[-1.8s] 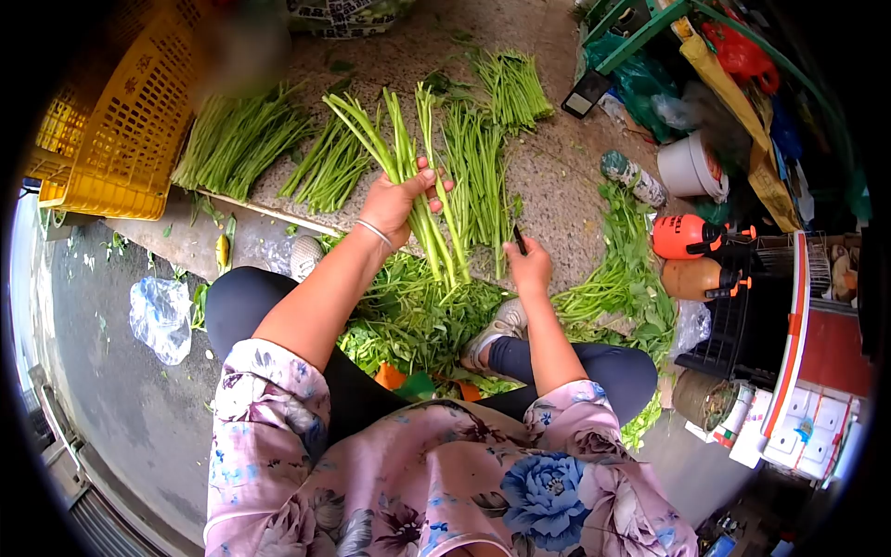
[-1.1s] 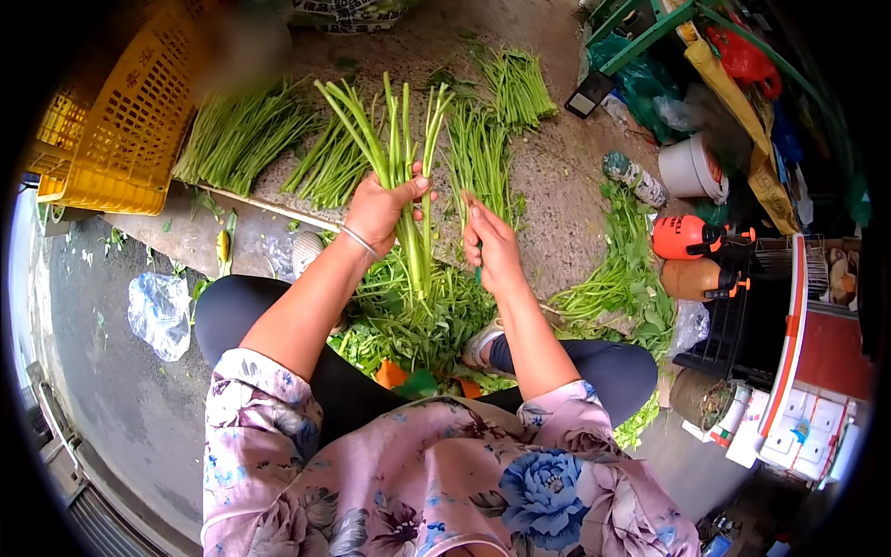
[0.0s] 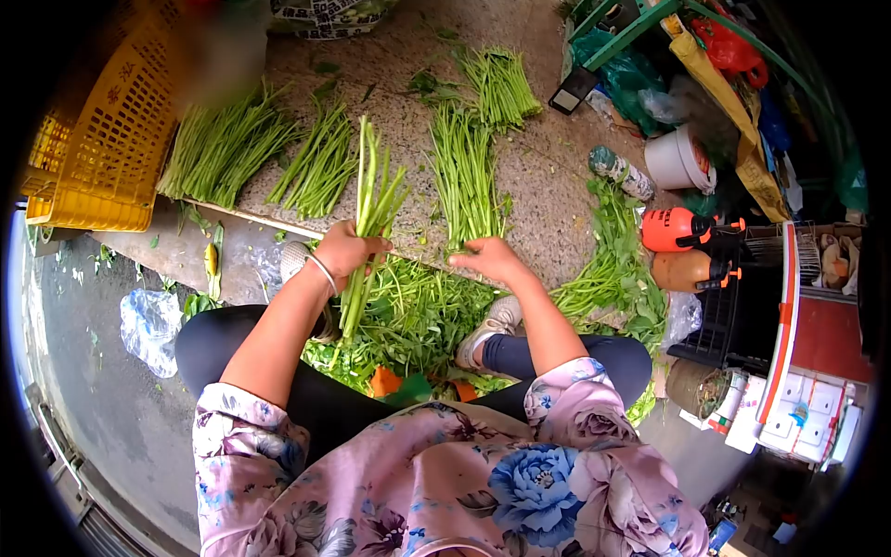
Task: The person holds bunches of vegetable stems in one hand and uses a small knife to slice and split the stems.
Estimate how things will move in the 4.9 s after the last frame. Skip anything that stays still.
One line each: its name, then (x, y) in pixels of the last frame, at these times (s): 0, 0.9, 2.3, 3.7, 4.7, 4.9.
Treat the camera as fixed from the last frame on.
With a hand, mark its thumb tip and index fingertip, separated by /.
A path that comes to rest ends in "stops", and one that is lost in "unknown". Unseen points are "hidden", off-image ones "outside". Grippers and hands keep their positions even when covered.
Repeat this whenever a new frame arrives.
bunch of green vegetable stems: (368, 227) (387, 210) (378, 234) (386, 206) (375, 207) (375, 210)
small knife with green handle: (471, 253) (462, 292) (500, 218) (446, 288) (443, 268) (442, 275)
single green vegetable stem: hidden (429, 182) (419, 236) hidden hidden hidden
left hand: (387, 245)/(384, 239) (417, 194)/(415, 196) (400, 260)/(395, 247) (416, 213)/(404, 209) (407, 202)/(399, 199) (409, 213)/(403, 207)
right hand: (454, 256)/(467, 256) (446, 278)/(443, 278) (492, 185)/(476, 177) (424, 286)/(431, 290) (413, 263)/(417, 256) (409, 270)/(413, 264)

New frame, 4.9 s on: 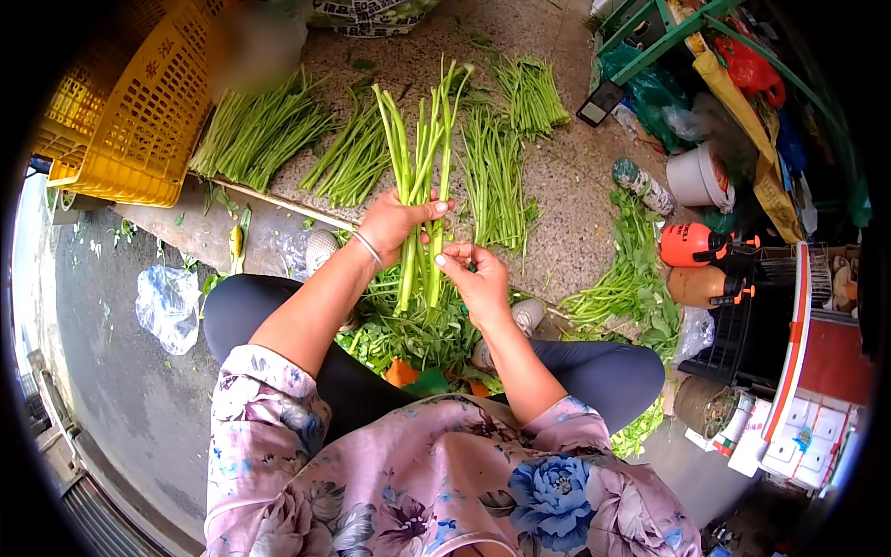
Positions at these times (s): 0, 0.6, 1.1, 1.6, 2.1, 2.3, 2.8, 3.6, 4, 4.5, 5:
bunch of green vegetable stems: (414, 198) (395, 186) (432, 210) (435, 216) (422, 211) (427, 218) (409, 201) (411, 192) (437, 188) (431, 196) (433, 197)
small knife with green handle: (472, 266) (455, 304) (518, 220) (558, 183) (533, 251) (517, 243) (495, 232) (541, 236) (504, 253) (486, 262) (483, 270)
single green vegetable stem: (444, 188) (416, 168) (465, 211) (468, 229) (448, 223) (450, 232) hidden hidden hidden hidden hidden
single green vegetable stem: hidden hidden hidden hidden hidden hidden hidden (542, 171) (475, 163) (454, 183) (461, 182)
left hand: (446, 202)/(440, 197) (423, 182)/(417, 178) (456, 231)/(453, 218) (452, 247)/(450, 234) (442, 231)/(439, 221) (448, 238)/(446, 226) (429, 207)/(434, 196) (440, 190)/(436, 194) (470, 198)/(464, 191) (457, 203)/(457, 192) (456, 206)/(455, 196)
right hand: (440, 259)/(444, 253) (437, 298)/(444, 300) (540, 188)/(515, 173) (569, 144)/(545, 138) (524, 241)/(519, 237) (516, 217)/(494, 204) (478, 238)/(490, 237) (527, 217)/(524, 220) (478, 246)/(487, 243) (475, 236)/(464, 237) (490, 257)/(480, 243)

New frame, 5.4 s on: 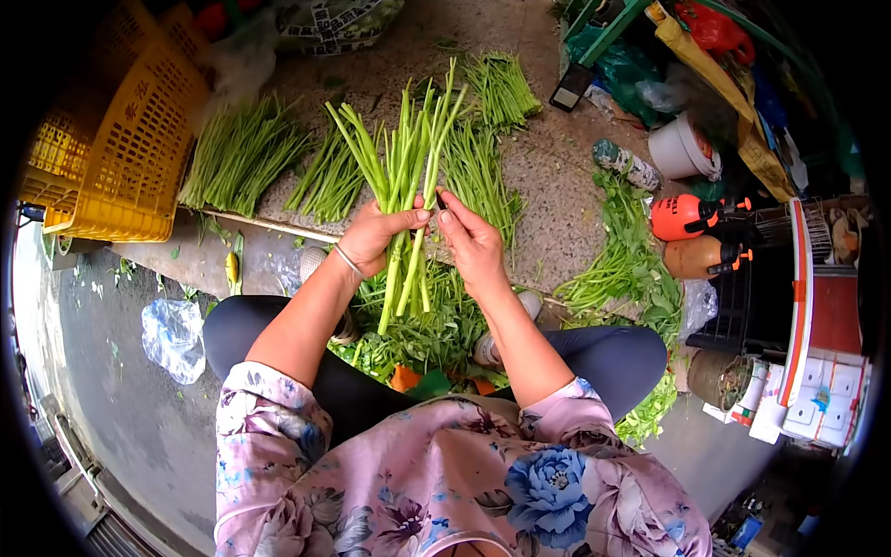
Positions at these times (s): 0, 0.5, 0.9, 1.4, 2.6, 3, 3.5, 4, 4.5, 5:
bunch of green vegetable stems: (401, 206) (400, 212) (401, 220) (407, 228) (365, 206) (367, 203) (412, 218) (403, 199) (391, 215) (367, 216)
small knife with green handle: (451, 223) (478, 195) (510, 195) (494, 201) (496, 209) (502, 228) (473, 274) (467, 244) (495, 188) (484, 262)
single green vegetable stem: (427, 202) (426, 226) (429, 235) hidden hidden hidden hidden hidden hidden hidden
single green vegetable stem: hidden hidden hidden hidden hidden (492, 178) (444, 222) (425, 190) (416, 218) hidden
left hand: (424, 214)/(421, 201) (422, 240)/(419, 219) (424, 247)/(421, 225) (425, 259)/(424, 240) (384, 215)/(385, 201) (388, 192)/(385, 200) (436, 205)/(433, 207) (420, 203)/(425, 193) (408, 236)/(410, 211) (389, 221)/(390, 204)
right hand: (444, 215)/(444, 188) (464, 190)/(471, 165) (531, 165)/(501, 154) (485, 187)/(483, 175) (487, 210)/(494, 213) (491, 203)/(491, 207) (454, 258)/(460, 255) (456, 217)/(447, 219) (500, 158)/(477, 147) (471, 277)/(478, 255)

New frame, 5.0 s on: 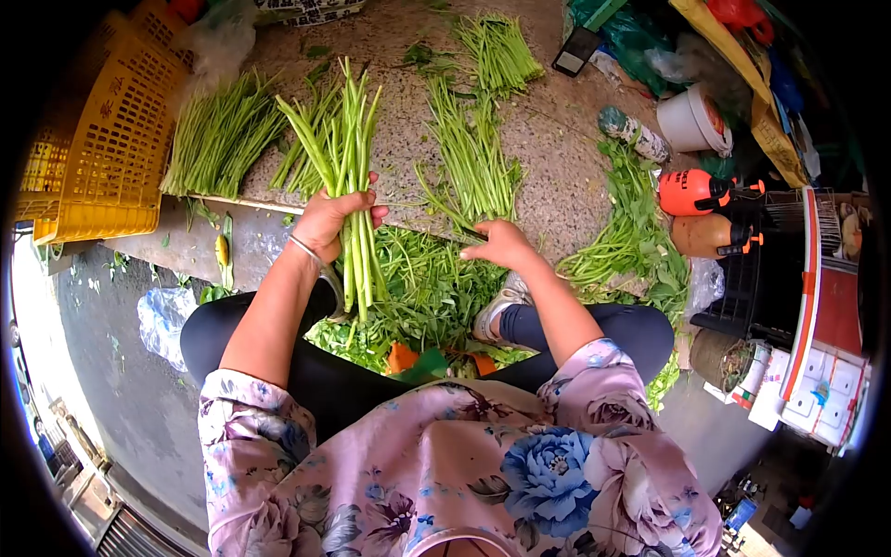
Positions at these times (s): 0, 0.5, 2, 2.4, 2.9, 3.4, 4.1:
bunch of green vegetable stems: (349, 195) (356, 196) (382, 182) (396, 198) (395, 205) (394, 213) (359, 201)
small knife with green handle: (482, 237) (484, 226) (432, 300) (465, 244) (475, 190) (502, 212) (500, 229)
single green vegetable stem: hidden (463, 203) (406, 196) (422, 193) (424, 215) (422, 222) hidden
left hand: (374, 200)/(374, 180) (381, 191)/(377, 186) (408, 182)/(403, 175) (421, 205)/(421, 192) (421, 230)/(415, 211) (414, 237)/(411, 218) (382, 198)/(382, 192)
right hand: (468, 253)/(475, 228) (461, 215)/(466, 213) (410, 297)/(419, 308) (473, 206)/(448, 193) (463, 190)/(469, 161) (505, 179)/(480, 171) (490, 235)/(503, 231)

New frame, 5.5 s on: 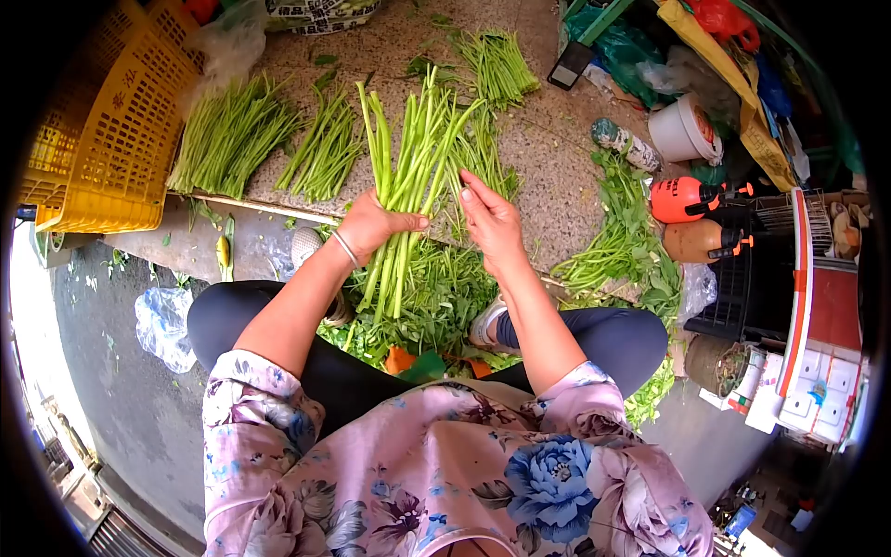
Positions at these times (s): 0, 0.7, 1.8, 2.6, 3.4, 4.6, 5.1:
bunch of green vegetable stems: (404, 202) (422, 217) (358, 185) (363, 180) (416, 188) (418, 204) (387, 203)
small knife with green handle: (472, 209) (515, 222) (515, 206) (526, 190) (469, 225) (499, 206) (500, 228)
single green vegetable stem: hidden hidden (502, 175) (503, 162) (439, 182) (449, 207) hidden
left hand: (426, 223)/(424, 200) (416, 254)/(410, 221) (384, 180)/(377, 176) (390, 180)/(385, 176) (437, 188)/(433, 178) (438, 232)/(439, 207) (409, 215)/(407, 192)
right hand: (462, 194)/(460, 176) (506, 194)/(494, 192) (509, 204)/(511, 206) (515, 194)/(519, 200) (443, 228)/(453, 220) (494, 174)/(482, 154) (487, 219)/(492, 221)

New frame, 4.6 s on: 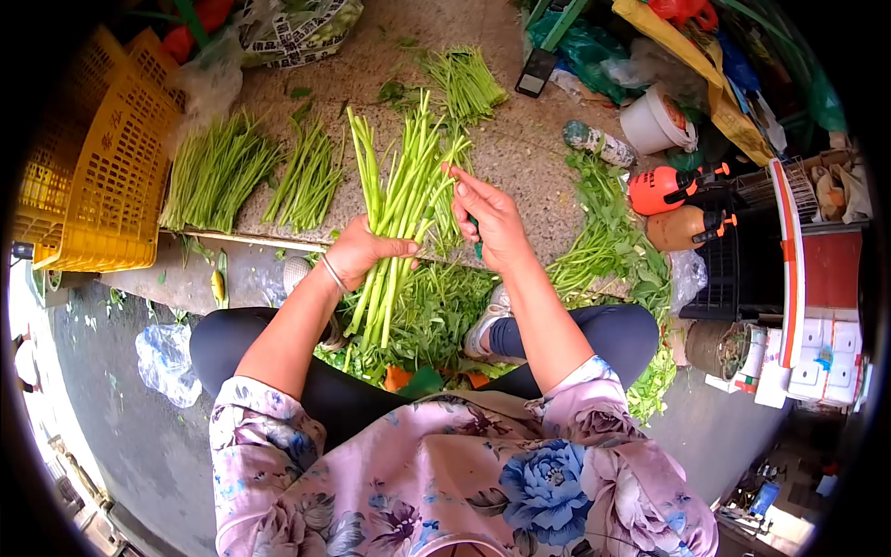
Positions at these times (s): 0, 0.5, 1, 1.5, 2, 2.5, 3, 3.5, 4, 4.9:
bunch of green vegetable stems: (394, 223) (366, 225) (350, 208) (354, 209) (385, 202) (384, 206) (389, 214) (375, 233) (336, 207) (333, 204)
small knife with green handle: (469, 216) (480, 239) (485, 210) (497, 216) (443, 246) (461, 207) (495, 203) (488, 213) (476, 208) (493, 196)
single green vegetable stem: hidden hidden (471, 174) (471, 169) (404, 199) hidden hidden hidden hidden hidden
left hand: (416, 247)/(415, 224) (387, 234)/(384, 213) (372, 212)/(370, 204) (379, 205)/(373, 196) (408, 201)/(408, 196) (409, 213)/(406, 201) (410, 241)/(411, 216) (377, 252)/(369, 235) (355, 208)/(352, 197) (356, 203)/(351, 196)
right hand: (461, 186)/(449, 169) (467, 232)/(471, 234) (473, 211)/(481, 216) (485, 200)/(480, 203) (428, 238)/(427, 236) (448, 200)/(449, 188) (487, 178)/(482, 165) (484, 211)/(475, 213) (468, 210)/(477, 210) (482, 198)/(506, 188)

